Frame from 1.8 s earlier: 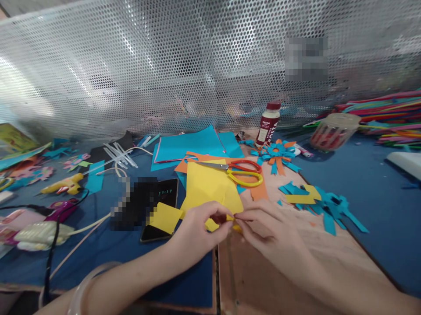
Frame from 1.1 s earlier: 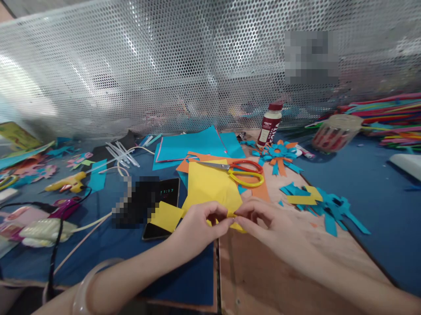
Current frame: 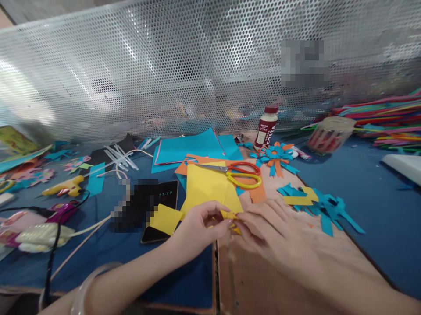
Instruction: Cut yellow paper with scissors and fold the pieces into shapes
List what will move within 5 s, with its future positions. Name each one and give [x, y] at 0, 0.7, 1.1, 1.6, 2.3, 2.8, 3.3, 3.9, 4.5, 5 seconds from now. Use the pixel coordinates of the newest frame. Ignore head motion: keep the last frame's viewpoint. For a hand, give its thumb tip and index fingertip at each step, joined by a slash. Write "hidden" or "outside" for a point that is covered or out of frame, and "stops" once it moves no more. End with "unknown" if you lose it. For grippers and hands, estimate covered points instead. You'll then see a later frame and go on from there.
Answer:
small folded yellow paper shape: [229, 215] [230, 218] [230, 220] [231, 219] [234, 225] [230, 218] [230, 222] [227, 224] [229, 228] [228, 229]
left hand: [232, 222]/[232, 216] [231, 224]/[233, 219] [227, 223]/[233, 220] [231, 219]/[226, 200] [236, 221]/[237, 221] [231, 211]/[230, 212] [231, 217]/[230, 218] [230, 219]/[230, 221] [233, 221]/[231, 223] [231, 222]/[231, 225]
right hand: [245, 221]/[239, 220] [247, 219]/[242, 227] [245, 218]/[237, 220] [246, 210]/[236, 205] [243, 222]/[245, 228] [240, 219]/[238, 211] [250, 243]/[236, 234] [238, 226]/[237, 226] [246, 239]/[234, 235] [235, 230]/[236, 232]

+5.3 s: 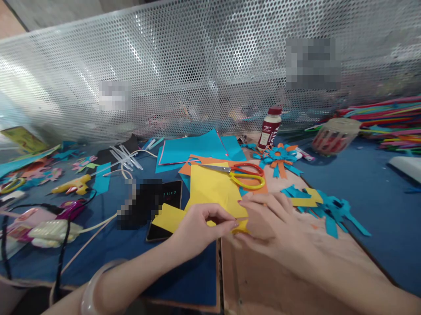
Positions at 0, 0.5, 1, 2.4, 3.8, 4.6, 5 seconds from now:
small folded yellow paper shape: [237, 226] [233, 214] [234, 216] [235, 214] [246, 232] [245, 224] [247, 225]
small folded yellow paper shape: [243, 227] [241, 227] [241, 227] [240, 227] [262, 234] stops
left hand: [237, 223]/[236, 226] [233, 209]/[233, 213] [236, 214]/[233, 212] [236, 213]/[232, 212] [247, 236]/[246, 231] [243, 257]/[245, 228] [248, 257]/[247, 229]
right hand: [241, 227]/[241, 209] [238, 218]/[234, 218] [237, 215]/[237, 221] [238, 218]/[243, 229] [293, 242]/[274, 236] [286, 252]/[262, 241] [278, 253]/[265, 241]

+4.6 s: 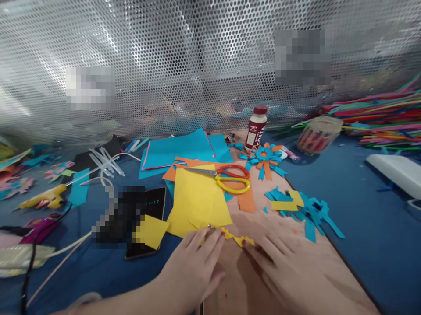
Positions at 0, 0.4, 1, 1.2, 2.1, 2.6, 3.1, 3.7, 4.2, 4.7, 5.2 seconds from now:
small folded yellow paper shape: [227, 234] [229, 235] outside outside [218, 277] [226, 288] [225, 283] [225, 282] outside [154, 279] [150, 214]
small folded yellow paper shape: [244, 241] [243, 240] outside [256, 308] [252, 267] [250, 277] [246, 270] [240, 270] [239, 275] [216, 241] [196, 212]
left hand: [224, 269]/[227, 237] [228, 270]/[229, 239] outside outside [212, 283]/[211, 272] [221, 306]/[230, 296] outside/[234, 304] outside outside [144, 283]/[146, 276] [143, 213]/[146, 201]
right hand: [266, 260]/[244, 249] [258, 262]/[246, 249] outside outside [257, 273]/[257, 280] [282, 311]/[257, 288] [269, 309]/[253, 292] [262, 312]/[244, 284] [253, 313]/[241, 278] unknown

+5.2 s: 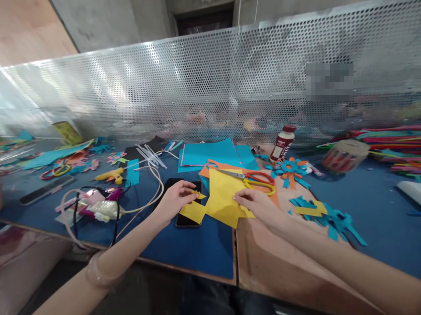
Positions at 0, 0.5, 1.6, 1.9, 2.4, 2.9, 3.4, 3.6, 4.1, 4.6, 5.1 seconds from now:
small folded yellow paper shape: [199, 195] [189, 193] [187, 195] stops
small folded yellow paper shape: [237, 199] [200, 188] [196, 190] stops
creased yellow paper square: [230, 206] [230, 206] [228, 201] [227, 197] [234, 188] [241, 192] [243, 203] [245, 205] [245, 207] [239, 204] [242, 205]
left hand: [197, 193]/[195, 186] [189, 193]/[188, 186] [220, 193]/[217, 190] [229, 181]/[232, 191] [235, 181]/[235, 184] [244, 187]/[247, 187] [246, 197]/[245, 194] [245, 199]/[246, 195] [243, 198]/[245, 202] [235, 190]/[243, 195] [239, 193]/[243, 194]
right hand: [234, 197]/[234, 200] [199, 186]/[200, 186] [236, 209]/[225, 194] [235, 200]/[236, 195] [244, 180]/[239, 178] [250, 199]/[243, 188] [250, 200]/[247, 196] [251, 198]/[247, 196] [257, 198]/[251, 196] [254, 212]/[242, 208] [254, 201]/[247, 197]

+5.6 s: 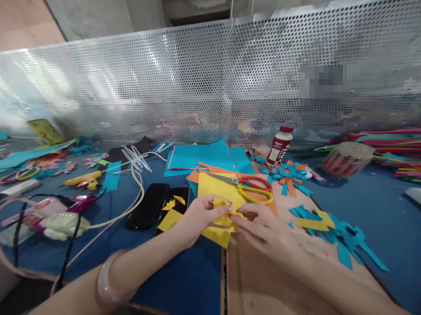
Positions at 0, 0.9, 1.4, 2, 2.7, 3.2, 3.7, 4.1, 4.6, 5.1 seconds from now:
left hand: [232, 206]/[232, 205] [234, 211]/[233, 209] [234, 217]/[233, 211] [232, 220]/[234, 214] [233, 221]/[236, 214] stops
right hand: [243, 229]/[229, 219] [238, 221]/[236, 218] [239, 218]/[237, 216] [239, 224]/[236, 219] [238, 223]/[237, 219] [244, 224]/[243, 229] [243, 226]/[244, 232] [244, 227]/[245, 233] [243, 226]/[245, 232] [241, 226]/[246, 231]

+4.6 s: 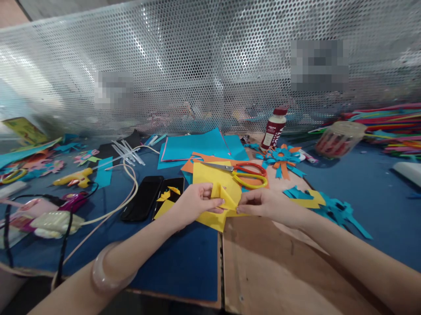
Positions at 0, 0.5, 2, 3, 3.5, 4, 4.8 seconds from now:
creased yellow paper square: [225, 200] [225, 200] [234, 204] [235, 205] [237, 205] [237, 204] [232, 202]
left hand: [227, 204]/[231, 195] [228, 205]/[232, 197] [234, 205]/[231, 206] [227, 199]/[227, 200] [228, 201]/[228, 202] [227, 198]/[227, 195] [224, 195]/[226, 191]
right hand: [237, 209]/[239, 215] [235, 210]/[240, 215] [234, 193]/[232, 195] [235, 197]/[233, 201] [238, 198]/[236, 203] [241, 197]/[239, 200] [241, 196]/[239, 196]

